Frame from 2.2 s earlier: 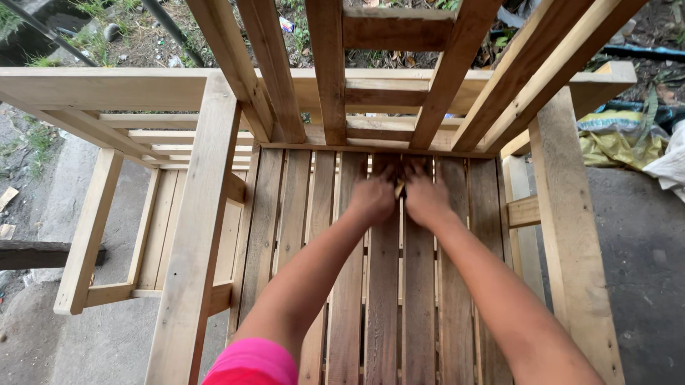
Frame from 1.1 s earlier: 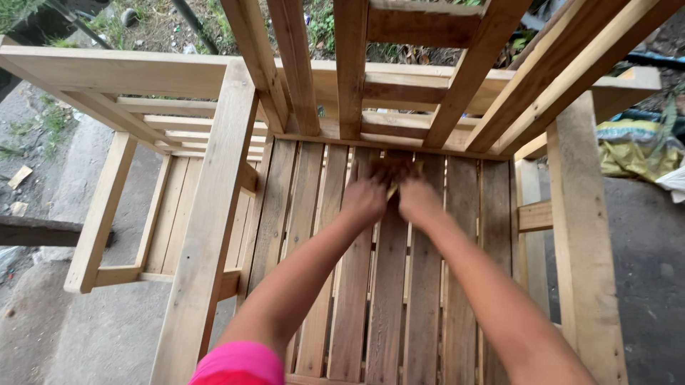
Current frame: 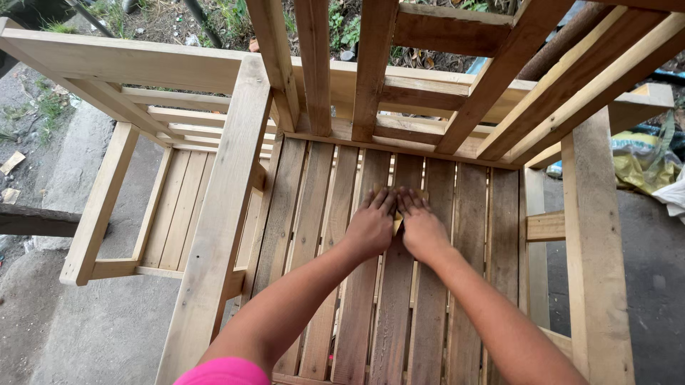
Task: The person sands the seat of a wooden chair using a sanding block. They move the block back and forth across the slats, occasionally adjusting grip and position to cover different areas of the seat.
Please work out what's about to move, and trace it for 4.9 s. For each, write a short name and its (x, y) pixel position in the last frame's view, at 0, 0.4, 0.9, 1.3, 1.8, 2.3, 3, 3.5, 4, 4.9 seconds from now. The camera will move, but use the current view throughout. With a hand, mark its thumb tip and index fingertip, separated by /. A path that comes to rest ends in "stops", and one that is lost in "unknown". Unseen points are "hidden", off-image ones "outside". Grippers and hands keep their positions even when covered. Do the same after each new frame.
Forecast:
tan sandpaper sheet: (397, 207) (402, 207) (402, 210) (401, 209) (399, 217) (400, 215) (394, 271) (397, 237) (398, 233) (401, 228)
left hand: (392, 213)/(394, 198) (394, 214)/(396, 196) (393, 214)/(399, 191) (393, 213)/(399, 190) (387, 224)/(394, 204) (398, 225)/(399, 199) (382, 295)/(389, 263) (389, 249)/(394, 223) (393, 241)/(396, 217) (396, 236)/(399, 215)
right hand: (410, 220)/(401, 190) (413, 224)/(404, 193) (414, 223)/(403, 193) (409, 224)/(402, 194) (408, 230)/(401, 200) (410, 228)/(403, 197) (412, 297)/(396, 260) (414, 255)/(404, 221) (417, 249)/(403, 216) (416, 248)/(407, 214)

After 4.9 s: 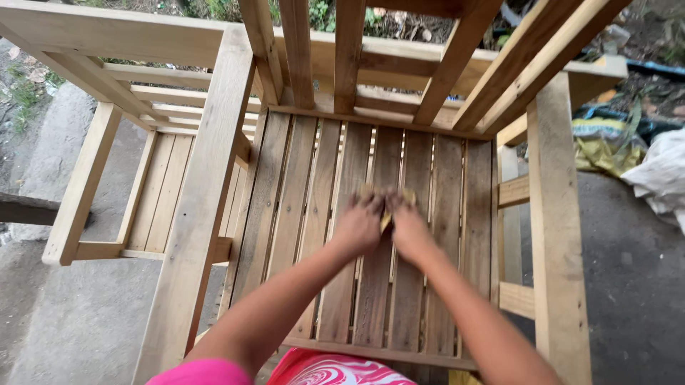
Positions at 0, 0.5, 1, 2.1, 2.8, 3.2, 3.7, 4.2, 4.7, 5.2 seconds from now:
tan sandpaper sheet: (385, 206) (387, 210) (397, 196) (397, 188) (392, 211) (383, 232) (383, 228) (390, 225) (392, 216) (386, 209)
left hand: (379, 214)/(383, 194) (382, 220)/(383, 195) (388, 201)/(390, 189) (386, 206)/(388, 186) (381, 223)/(387, 197) (371, 246)/(378, 222) (375, 242)/(377, 220) (383, 236)/(385, 211) (382, 233)/(385, 212) (379, 231)/(379, 208)
right hand: (400, 226)/(391, 194) (403, 228)/(390, 196) (408, 211)/(400, 181) (401, 202)/(397, 174) (407, 225)/(393, 194) (398, 246)/(383, 220) (400, 247)/(383, 214) (410, 240)/(390, 209) (405, 229)/(393, 201) (403, 223)/(386, 198)

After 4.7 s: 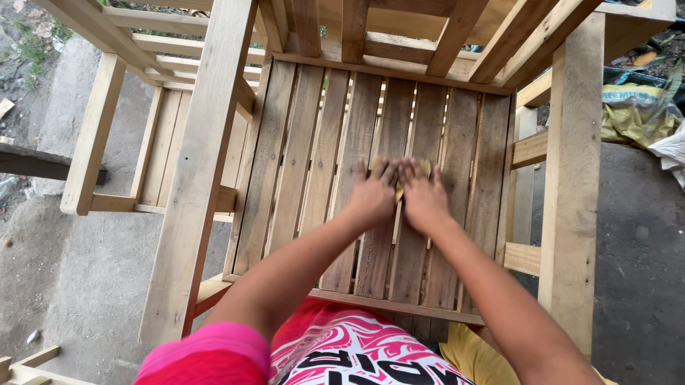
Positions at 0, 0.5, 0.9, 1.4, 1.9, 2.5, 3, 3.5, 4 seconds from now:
tan sandpaper sheet: (400, 179) (395, 172) (386, 183) (391, 177) (388, 170) (385, 170) (371, 192) (362, 189) (355, 174)
left hand: (390, 195)/(394, 174) (386, 193)/(387, 171) (373, 193)/(386, 172) (370, 193)/(388, 170) (381, 200)/(380, 168) (394, 202)/(397, 165) (384, 231)/(380, 190) (372, 211)/(385, 182) (380, 188)/(379, 165)
right hand: (413, 192)/(402, 164) (412, 186)/(395, 160) (402, 197)/(386, 167) (405, 203)/(387, 176) (399, 181)/(395, 174) (393, 204)/(410, 156) (370, 239)/(384, 184) (401, 180)/(417, 156) (399, 182)/(415, 159)

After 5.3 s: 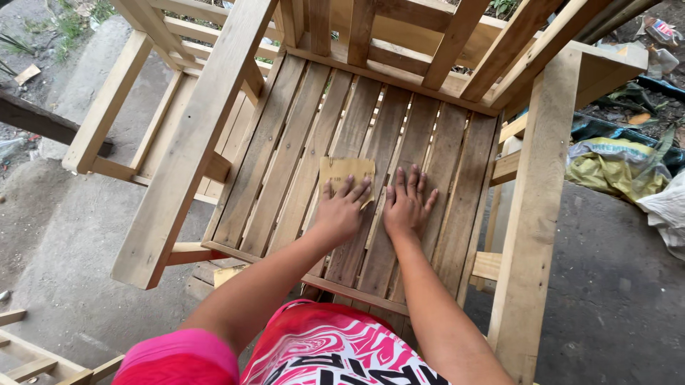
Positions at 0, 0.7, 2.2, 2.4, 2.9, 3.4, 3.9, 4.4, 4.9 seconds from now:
tan sandpaper sheet: (347, 184) (350, 152) (361, 124) (361, 154) (358, 172) (356, 176) (355, 176) (360, 182) (341, 229)
left hand: (363, 203)/(373, 179) (363, 180)/(371, 157) (380, 146)/(386, 128) (379, 183)/(385, 160) (371, 195)/(382, 172) (371, 197)/(382, 175) (370, 200)/(381, 176) (373, 215)/(384, 190) (343, 268)/(362, 239)
right hand: (389, 187)/(401, 168) (389, 190)/(401, 170) (390, 193)/(403, 174) (391, 192)/(404, 174) (391, 191)/(403, 172) (389, 190)/(399, 172) (389, 192)/(399, 172) (394, 190)/(406, 168) (387, 214)/(396, 191)

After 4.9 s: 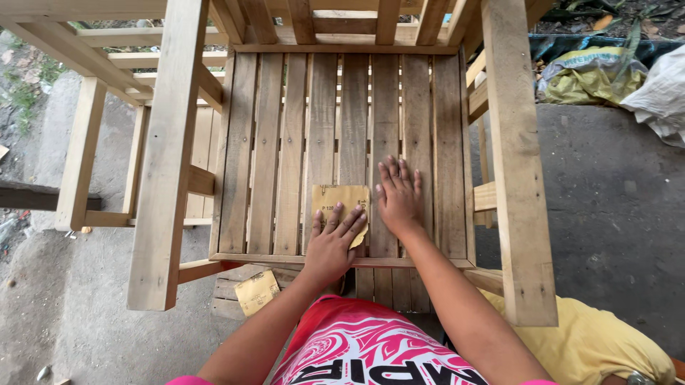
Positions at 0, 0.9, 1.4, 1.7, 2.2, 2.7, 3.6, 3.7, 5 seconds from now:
tan sandpaper sheet: (340, 213) (322, 197) (329, 151) (329, 209) (324, 213) (323, 215) (324, 178) (327, 208) (324, 170)
left hand: (353, 249)/(363, 216) (350, 224)/(349, 188) (357, 162)/(356, 143) (354, 222)/(355, 200) (350, 227)/(349, 203) (355, 228)/(350, 208) (356, 197)/(354, 174) (351, 229)/(354, 204) (353, 191)/(349, 165)

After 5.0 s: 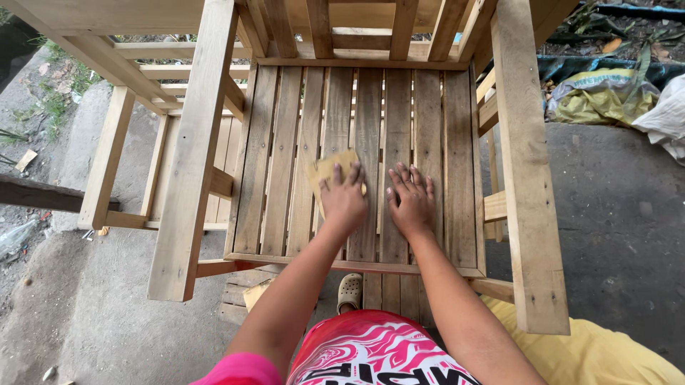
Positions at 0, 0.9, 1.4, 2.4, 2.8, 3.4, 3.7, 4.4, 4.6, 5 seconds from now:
tan sandpaper sheet: (336, 180) (339, 175) (332, 170) (333, 185) (332, 166) (329, 170) (328, 164) (331, 151) (341, 129) (349, 151)
left hand: (364, 201)/(361, 175) (365, 190)/(362, 169) (359, 187)/(356, 167) (360, 203)/(359, 176) (359, 181)/(355, 158) (357, 181)/(355, 157) (353, 177)/(351, 155) (357, 156)/(356, 141) (374, 144)/(370, 123) (375, 168)/(376, 146)

